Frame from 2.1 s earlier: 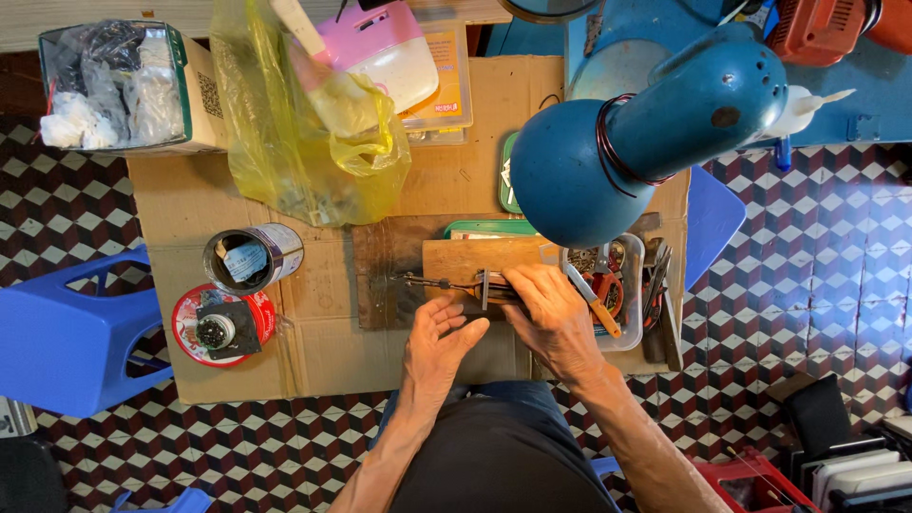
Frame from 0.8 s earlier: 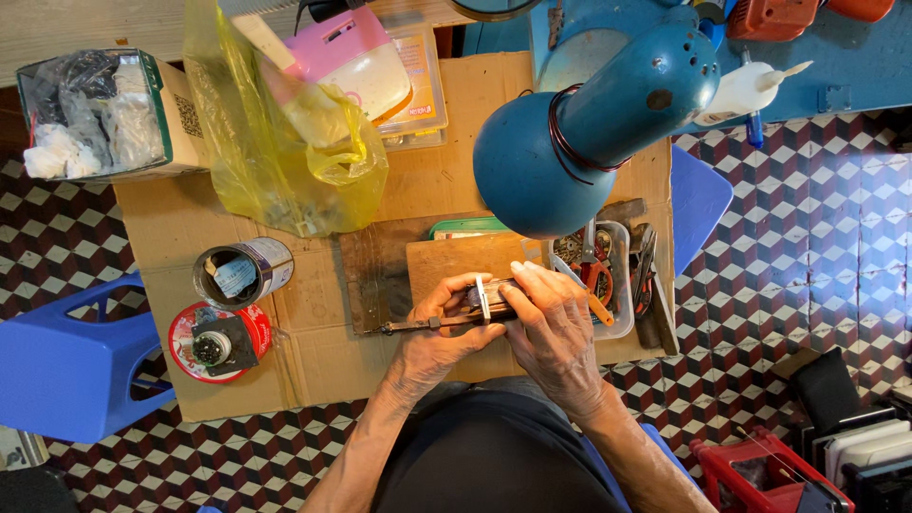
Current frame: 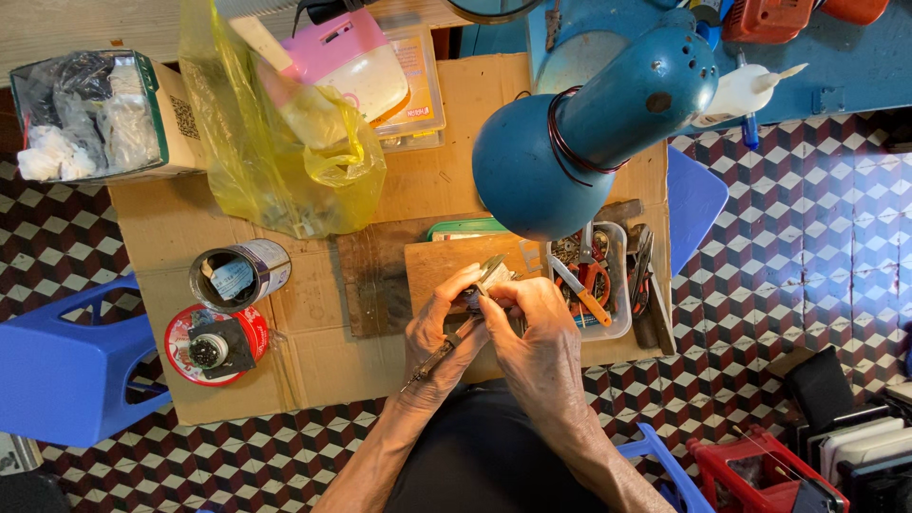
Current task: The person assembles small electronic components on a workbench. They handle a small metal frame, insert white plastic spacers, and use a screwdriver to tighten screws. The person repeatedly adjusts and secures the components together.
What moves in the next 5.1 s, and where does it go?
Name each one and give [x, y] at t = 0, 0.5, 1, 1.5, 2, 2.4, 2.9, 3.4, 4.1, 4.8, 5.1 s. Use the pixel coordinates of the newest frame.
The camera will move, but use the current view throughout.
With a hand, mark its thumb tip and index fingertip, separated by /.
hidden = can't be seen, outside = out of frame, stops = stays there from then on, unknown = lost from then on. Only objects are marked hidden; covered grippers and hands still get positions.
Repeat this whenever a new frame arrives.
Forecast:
transformer coil with long copper soldering prongs: [480, 292] [478, 301] [482, 297] [479, 293] [474, 295] [467, 308] [490, 291] [491, 291] [484, 285] stops
E-shaped metal lamination: hidden hidden hidden hidden hidden hidden hidden hidden [466, 282] [466, 286] [448, 290]
left hand: [503, 322]/[474, 272] [491, 313]/[470, 264] [497, 314]/[472, 256] [497, 318]/[484, 267] [471, 323]/[471, 269] [456, 336]/[464, 276] [477, 306]/[446, 265] [468, 309]/[459, 301] [461, 292]/[452, 289] [455, 297]/[449, 292] [438, 299]/[431, 286]
right hand: [484, 302]/[495, 298] [502, 289]/[495, 289] [509, 283]/[496, 288] [506, 282]/[494, 286] [493, 321]/[486, 280] [477, 339]/[482, 296] [488, 318]/[501, 288] [488, 314]/[503, 287] [476, 303]/[498, 280] stops

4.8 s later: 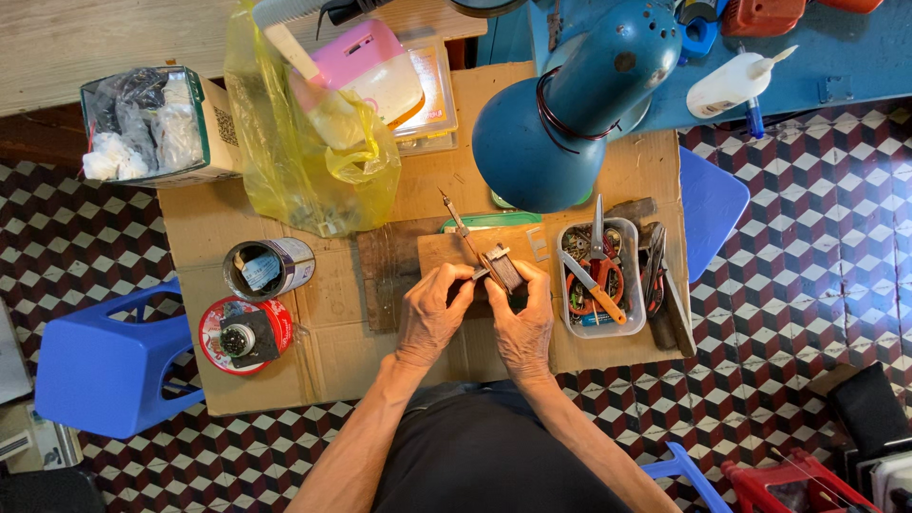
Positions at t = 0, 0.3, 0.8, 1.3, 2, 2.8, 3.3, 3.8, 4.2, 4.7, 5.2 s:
right hand: [489, 285]/[511, 267] [492, 283]/[512, 267] [493, 285]/[510, 266] [496, 290]/[511, 265] [489, 291]/[509, 268] [489, 290]/[509, 266] [483, 289]/[506, 267] [481, 293]/[506, 268] [516, 272]/[523, 251] [511, 273]/[509, 259] [510, 277]/[509, 267]

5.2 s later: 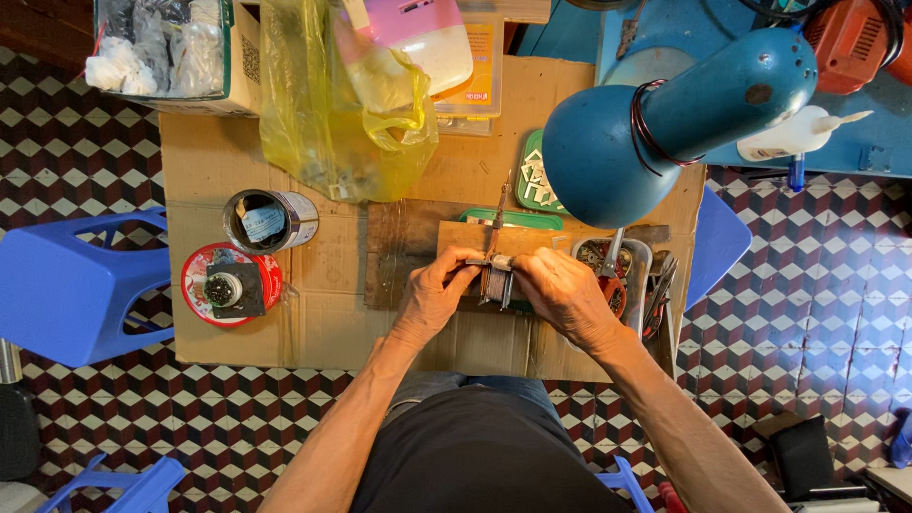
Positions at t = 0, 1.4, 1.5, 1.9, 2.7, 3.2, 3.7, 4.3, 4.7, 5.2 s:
E-shaped metal lamination: [479, 261] [479, 249] [478, 249] [480, 252] [484, 249] [487, 248] [492, 252] stops
E-shaped metal lamination: [503, 262] [503, 260] [502, 260] [503, 262] [508, 259] [509, 260] [515, 264] [521, 267] stops
left hand: [475, 269]/[476, 255] [503, 284]/[483, 240] [504, 282]/[483, 240] [503, 280]/[484, 242] [504, 274]/[491, 238] [505, 273]/[496, 240] [509, 277]/[496, 243] stops
right hand: [518, 278]/[521, 268] [511, 274]/[515, 264] [512, 273]/[513, 264] [513, 275]/[518, 266] [516, 272]/[521, 263] [518, 274]/[522, 263] [524, 278]/[529, 265] [525, 281]/[532, 272] [526, 283]/[533, 274] [536, 285]/[542, 277]

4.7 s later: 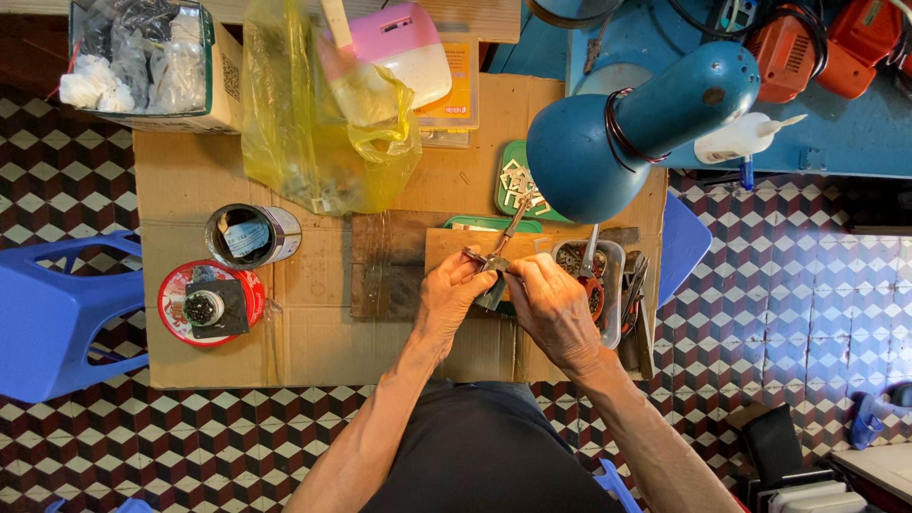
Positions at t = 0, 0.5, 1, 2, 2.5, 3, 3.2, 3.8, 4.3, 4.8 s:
E-shaped metal lamination: [500, 265] [506, 268] [526, 276] [510, 275] [508, 271] [503, 270] [516, 280] [513, 261] hidden hidden
left hand: [489, 275]/[480, 249] [490, 275]/[483, 250] [490, 274]/[478, 247] [494, 270]/[474, 232] [494, 275]/[477, 231] [491, 274]/[475, 234] [480, 263]/[466, 233] [473, 284]/[464, 247] [479, 274]/[472, 244] [470, 268]/[482, 248]
right hand: [509, 279]/[516, 270] [520, 281]/[525, 273] [542, 281]/[534, 279] [530, 280]/[522, 283] [527, 277]/[522, 280] [519, 278]/[515, 278] [530, 281]/[530, 277] [517, 270]/[528, 264] [498, 289]/[486, 272] [513, 292]/[500, 281]

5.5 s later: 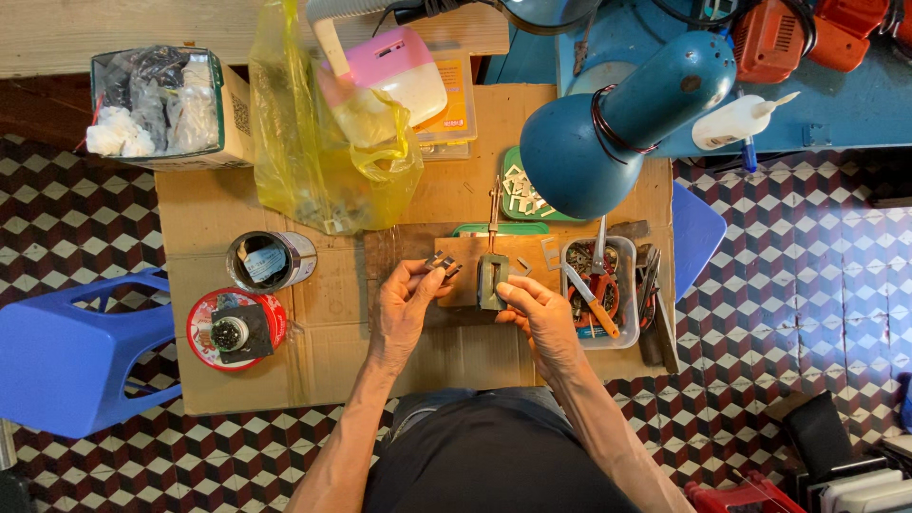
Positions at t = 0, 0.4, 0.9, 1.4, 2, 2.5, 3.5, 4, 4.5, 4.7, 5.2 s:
E-shaped metal lamination: [445, 266] [460, 262] [480, 266] [479, 259] [486, 260] stops
left hand: [436, 275]/[439, 268] [454, 276]/[456, 262] [476, 278]/[477, 264] [474, 271]/[473, 259] [481, 273]/[480, 260] [477, 269]/[479, 257] [478, 271]/[478, 261] [483, 263]/[480, 254] [477, 270]/[479, 258] stops
right hand: [503, 288]/[496, 281] [487, 286]/[484, 282] stops

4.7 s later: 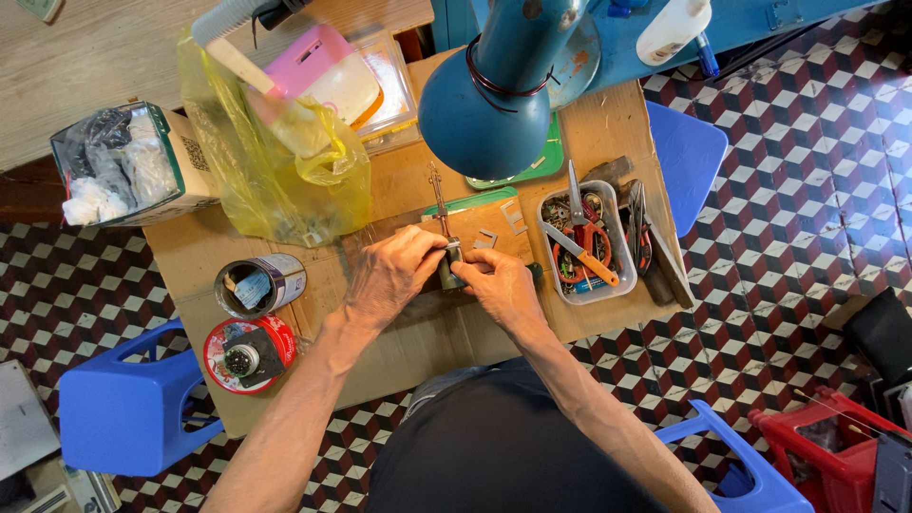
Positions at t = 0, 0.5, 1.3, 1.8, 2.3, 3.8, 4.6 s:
left hand: [441, 254]/[439, 241] [440, 257]/[440, 245] [441, 265]/[442, 246] [439, 261]/[441, 245] [440, 262]/[438, 245] [444, 251]/[433, 243] [444, 270]/[440, 266]

